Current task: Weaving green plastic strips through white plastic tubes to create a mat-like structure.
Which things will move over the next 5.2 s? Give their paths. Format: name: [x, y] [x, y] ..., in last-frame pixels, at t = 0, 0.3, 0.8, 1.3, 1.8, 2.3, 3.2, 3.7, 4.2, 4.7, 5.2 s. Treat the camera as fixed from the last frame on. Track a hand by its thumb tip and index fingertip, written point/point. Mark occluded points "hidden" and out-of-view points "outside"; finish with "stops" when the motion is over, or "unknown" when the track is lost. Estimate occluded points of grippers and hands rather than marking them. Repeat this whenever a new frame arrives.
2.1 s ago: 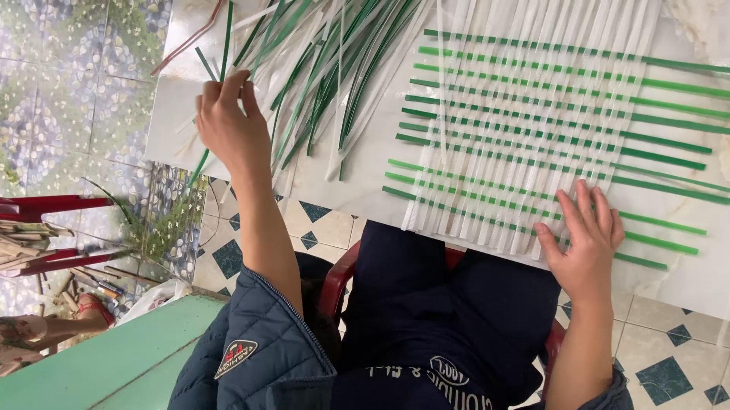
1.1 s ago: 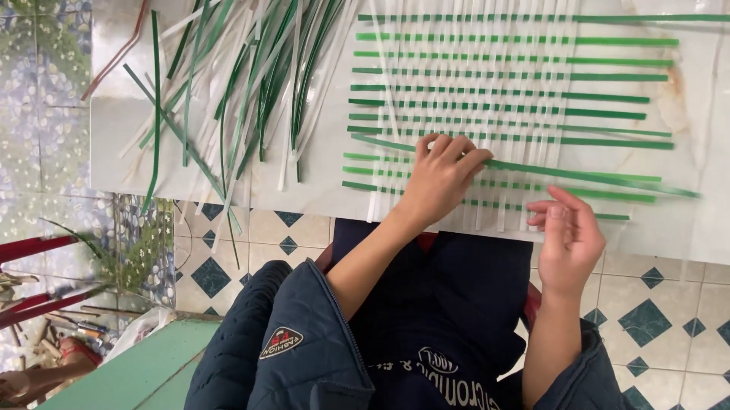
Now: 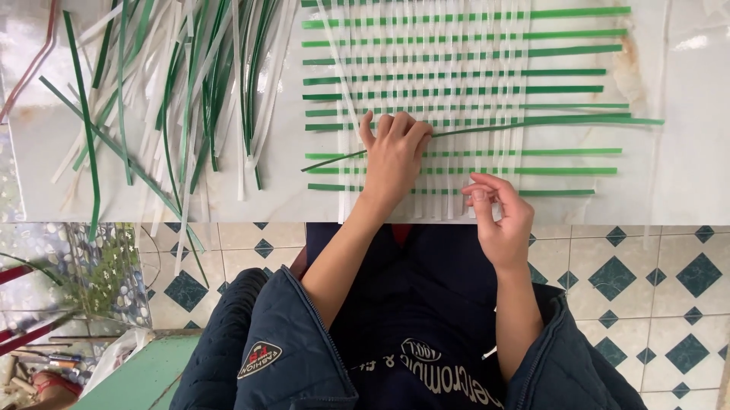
long green plastic strip: [485, 129] [481, 134] [564, 217] [605, 234] [617, 206] [697, 144] [692, 119] [697, 125] [696, 119] [688, 93] [683, 77]
left hand: [423, 135]/[427, 133] [423, 134]/[429, 134] [505, 221]/[512, 209] [524, 218]/[519, 218] [518, 194]/[520, 191] [522, 182]/[518, 150] [523, 186]/[519, 149] [522, 185]/[519, 151] [524, 185]/[519, 147] [527, 180]/[512, 148] [512, 182]/[512, 147]
right hand: [478, 189]/[470, 177] [485, 191]/[475, 178] [575, 206]/[542, 198] [613, 238]/[596, 222] [593, 196]/[584, 195] [673, 131]/[667, 131] [652, 112]/[644, 112] [597, 122]/[619, 126] [594, 122]/[612, 124] [587, 118]/[593, 115] [559, 122]/[569, 118]

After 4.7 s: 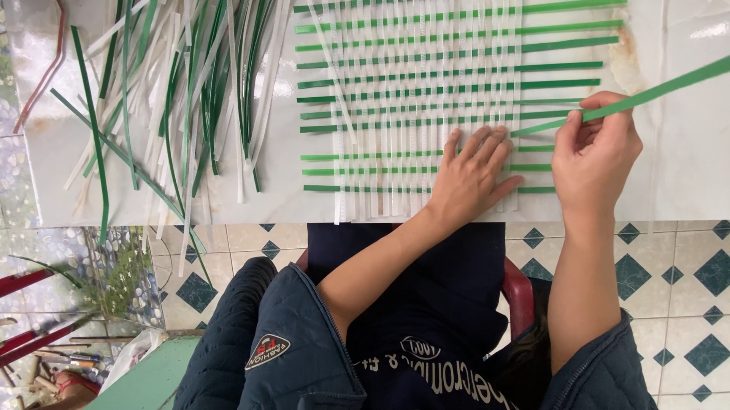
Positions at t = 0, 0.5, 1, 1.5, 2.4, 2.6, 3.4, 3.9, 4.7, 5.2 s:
long green plastic strip: [680, 83] [675, 67] [679, 87] [688, 104] [688, 114] [685, 121] [690, 115] [684, 118] [695, 117] [696, 109]
right hand: [579, 112]/[585, 108] [551, 116]/[561, 113] [564, 115]/[569, 118] [576, 115]/[584, 118] [571, 121]/[594, 121] [568, 122]/[590, 125] [566, 123]/[587, 123] [567, 131]/[586, 134] stops

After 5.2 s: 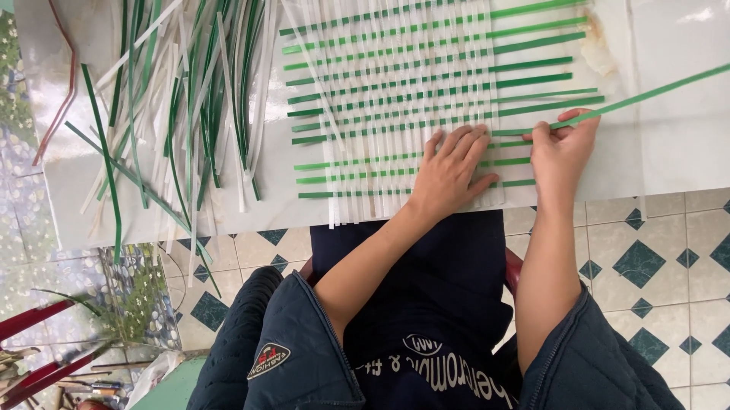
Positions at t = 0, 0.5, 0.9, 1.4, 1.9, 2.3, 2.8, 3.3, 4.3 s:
long green plastic strip: [659, 90] [663, 95] [661, 108] [654, 97] [659, 113] [655, 101] [652, 115] [650, 107] [656, 111]
right hand: [545, 124]/[561, 120] [547, 125]/[565, 121] [540, 124]/[547, 122] [542, 113]/[543, 110] [537, 127]/[542, 125] [540, 123]/[543, 118] [542, 120]/[548, 125] [547, 120]/[544, 123] [543, 120]/[551, 120]

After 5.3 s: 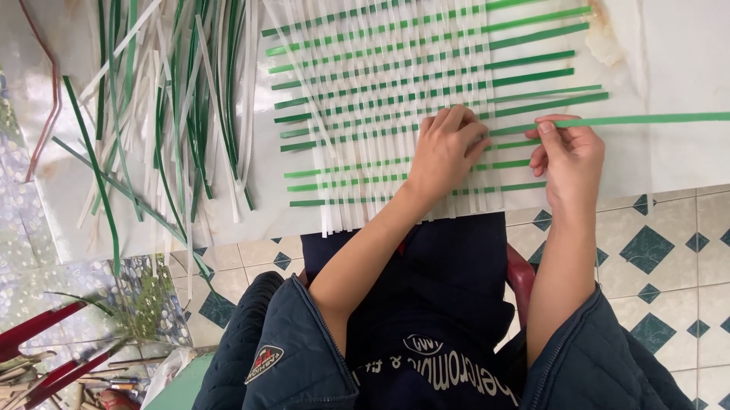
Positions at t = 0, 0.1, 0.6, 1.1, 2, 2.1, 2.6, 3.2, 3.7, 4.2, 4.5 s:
long green plastic strip: [650, 118] [651, 117] [648, 107] [638, 98] [632, 78] [631, 78] [631, 77] [639, 107] [637, 100] [637, 110] [635, 109]
left hand: [486, 140]/[481, 136] [483, 139]/[483, 131] [485, 139]/[479, 141] [483, 165]/[482, 137] [483, 170]/[486, 142] [484, 170]/[486, 142] [484, 170]/[486, 142] [484, 175]/[486, 142] [484, 175]/[487, 142] [482, 172]/[484, 144] [492, 175]/[494, 134]
right hand: [543, 120]/[534, 123] [546, 119]/[537, 124] [539, 121]/[536, 123] [516, 124]/[522, 120] [532, 122]/[541, 115] [532, 122]/[541, 116] [535, 126]/[541, 118] [530, 124]/[526, 122] [529, 123]/[526, 121] [533, 120]/[528, 127] [526, 121]/[526, 139]

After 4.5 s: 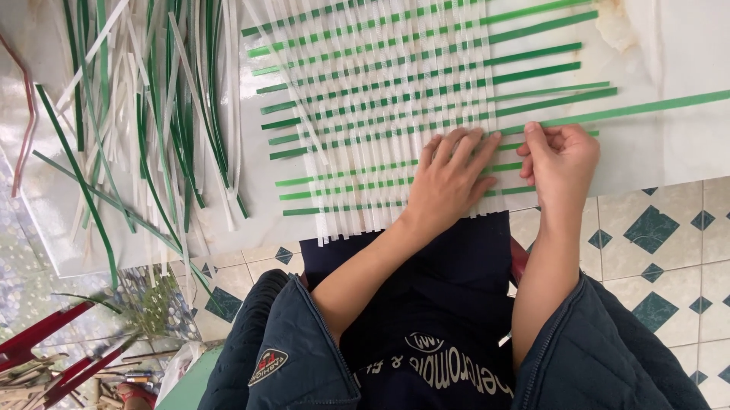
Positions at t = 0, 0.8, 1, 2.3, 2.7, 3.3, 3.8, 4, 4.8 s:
long green plastic strip: [648, 108] [647, 104] [649, 106] [647, 122] [647, 124] [647, 119] [645, 125] [645, 126] [642, 97]
left hand: [494, 177]/[495, 136] [498, 175]/[494, 136] [498, 176]/[494, 135] [483, 166]/[482, 143] stops
right hand: [530, 121]/[530, 140] [581, 131]/[564, 134] [564, 125]/[555, 118] [522, 133]/[521, 128] [522, 130]/[518, 127] [519, 135]/[519, 131] [518, 128]/[518, 128] [519, 125]/[517, 125] [523, 124]/[518, 124]

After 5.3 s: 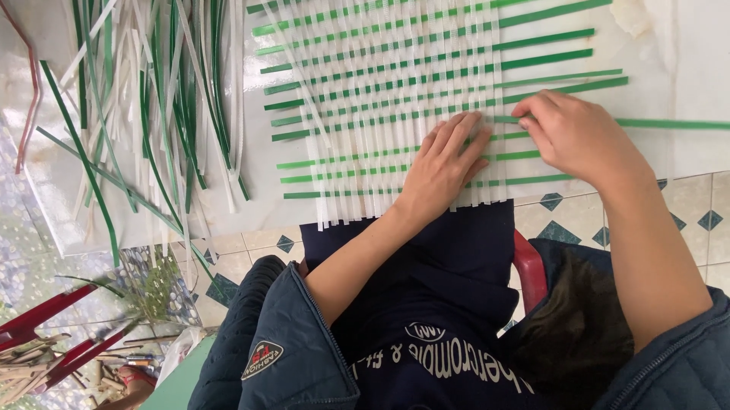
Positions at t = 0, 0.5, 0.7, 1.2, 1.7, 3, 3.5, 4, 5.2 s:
long green plastic strip: [650, 124] [647, 149] [645, 154] [643, 166] [642, 164] [648, 112] [646, 117] stops
left hand: [484, 157]/[487, 133] [482, 156]/[488, 131] [482, 157]/[488, 129] [483, 155]/[487, 131] [482, 158]/[488, 131] [482, 162]/[482, 134] [484, 163]/[477, 133] [481, 166]/[474, 136] [487, 183]/[477, 137]

